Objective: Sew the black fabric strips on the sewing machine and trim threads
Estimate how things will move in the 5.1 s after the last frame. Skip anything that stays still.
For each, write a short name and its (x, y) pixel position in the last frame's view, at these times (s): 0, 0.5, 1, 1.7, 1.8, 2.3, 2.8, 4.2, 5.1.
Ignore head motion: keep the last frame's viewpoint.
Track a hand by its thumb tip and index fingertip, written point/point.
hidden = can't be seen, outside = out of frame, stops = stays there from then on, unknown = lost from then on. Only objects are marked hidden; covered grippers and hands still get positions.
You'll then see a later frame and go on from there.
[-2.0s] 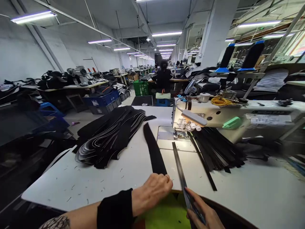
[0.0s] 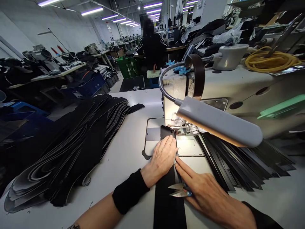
blue-handled thread snips: (182, 191) (182, 192) (183, 192) (181, 188) (182, 188) (183, 198) (186, 209) (188, 214) (187, 202)
black fabric strip: (167, 181) (167, 182) (167, 182) (165, 178) (165, 180) (166, 178) (170, 180) (169, 152) (168, 140)
narrow black zipper tape: (179, 180) (179, 180) (179, 180) (177, 178) (177, 179) (178, 179) (182, 185) (177, 150) (177, 144)
left hand: (177, 148)/(175, 139) (176, 147)/(175, 139) (176, 148)/(175, 139) (176, 148)/(175, 141) (176, 151)/(175, 143) (162, 174)/(175, 158) (175, 176)/(182, 171) (176, 176)/(182, 168) (171, 174)/(180, 169)
right hand: (191, 188)/(174, 162) (191, 189)/(174, 162) (192, 190)/(174, 163) (192, 185)/(172, 162) (192, 185)/(172, 164) (194, 190)/(177, 172) (198, 199)/(179, 175) (198, 196)/(181, 181) (187, 188)/(180, 173)

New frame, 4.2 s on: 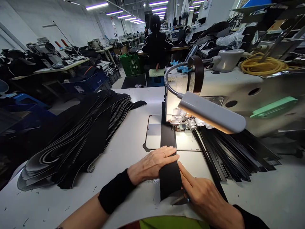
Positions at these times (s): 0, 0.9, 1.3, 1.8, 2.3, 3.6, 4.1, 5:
blue-handled thread snips: (183, 198) (182, 189) (182, 189) (182, 190) (182, 191) (191, 213) outside outside
black fabric strip: (168, 145) (168, 134) (168, 128) (166, 119) (165, 116) (164, 108) (160, 112) (121, 157)
narrow black zipper tape: (176, 144) (176, 138) (176, 133) hidden hidden hidden hidden (110, 156)
left hand: (174, 166)/(179, 160) (169, 164)/(178, 161) (173, 159)/(178, 152) (172, 141)/(175, 137) (175, 144)/(174, 136) (165, 134)/(169, 129) (161, 139)/(163, 137) (104, 150)/(110, 150)
right hand: (193, 183)/(178, 171) (183, 177)/(177, 164) (182, 176)/(177, 166) (182, 177)/(178, 166) (182, 177)/(177, 166) (204, 197)/(184, 185) unknown

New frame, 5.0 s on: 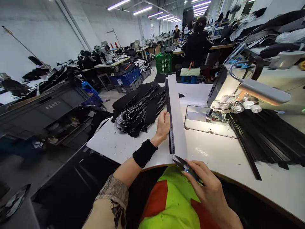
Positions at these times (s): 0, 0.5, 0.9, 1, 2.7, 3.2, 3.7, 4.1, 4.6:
blue-handled thread snips: (187, 168) (184, 168) (212, 154) (224, 151) hidden hidden (212, 158) (209, 170) hidden
black fabric strip: (177, 120) (179, 126) (165, 137) (166, 127) hidden hidden hidden hidden hidden
narrow black zipper tape: (170, 118) (172, 123) (167, 128) hidden hidden hidden hidden hidden hidden
black fabric strip: hidden hidden hidden hidden hidden (134, 99) (147, 100) (187, 130) (188, 149)
left hand: (167, 113)/(171, 114) (171, 118)/(174, 120) (165, 136)/(168, 127) (150, 153)/(162, 140) (135, 106)/(138, 104) (128, 105)/(130, 105) (151, 101)/(152, 101) (202, 140)/(204, 138) (190, 131)/(189, 122)
right hand: (188, 171)/(185, 161) (187, 172)/(183, 164) (211, 160)/(210, 152) (222, 155)/(221, 146) unknown

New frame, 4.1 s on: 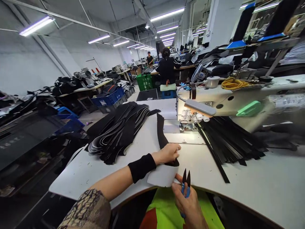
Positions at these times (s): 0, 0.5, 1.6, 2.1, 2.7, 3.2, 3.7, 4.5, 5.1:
blue-handled thread snips: (186, 187) hidden (212, 186) (181, 158) (185, 162) stops
black fabric strip: (163, 146) (167, 166) (168, 159) (167, 160) (176, 158) (177, 157) stops
narrow black zipper tape: (213, 154) (213, 154) (197, 163) (179, 159) (184, 148) (185, 148) stops
left hand: (177, 155)/(180, 152) (166, 147)/(165, 138) (171, 144)/(171, 137) (173, 134)/(170, 126) (183, 136)/(182, 133) (184, 135)/(183, 131) (184, 136)/(184, 131) (184, 137)/(184, 131) (185, 139)/(183, 133)

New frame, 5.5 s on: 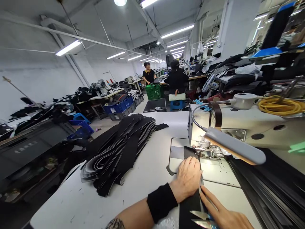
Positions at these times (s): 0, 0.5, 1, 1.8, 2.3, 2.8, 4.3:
blue-handled thread snips: (205, 220) (206, 221) outside outside outside outside outside
black fabric strip: (191, 200) (191, 200) (193, 200) (194, 187) (194, 164) (193, 158) (189, 141)
narrow black zipper tape: (205, 204) (205, 205) (206, 206) (206, 193) (202, 167) (202, 164) hidden
left hand: (201, 170)/(198, 160) (193, 171)/(196, 162) (200, 192)/(207, 187) (202, 191)/(207, 184) (201, 191)/(207, 183) (200, 193)/(207, 186) (201, 168)/(200, 163)

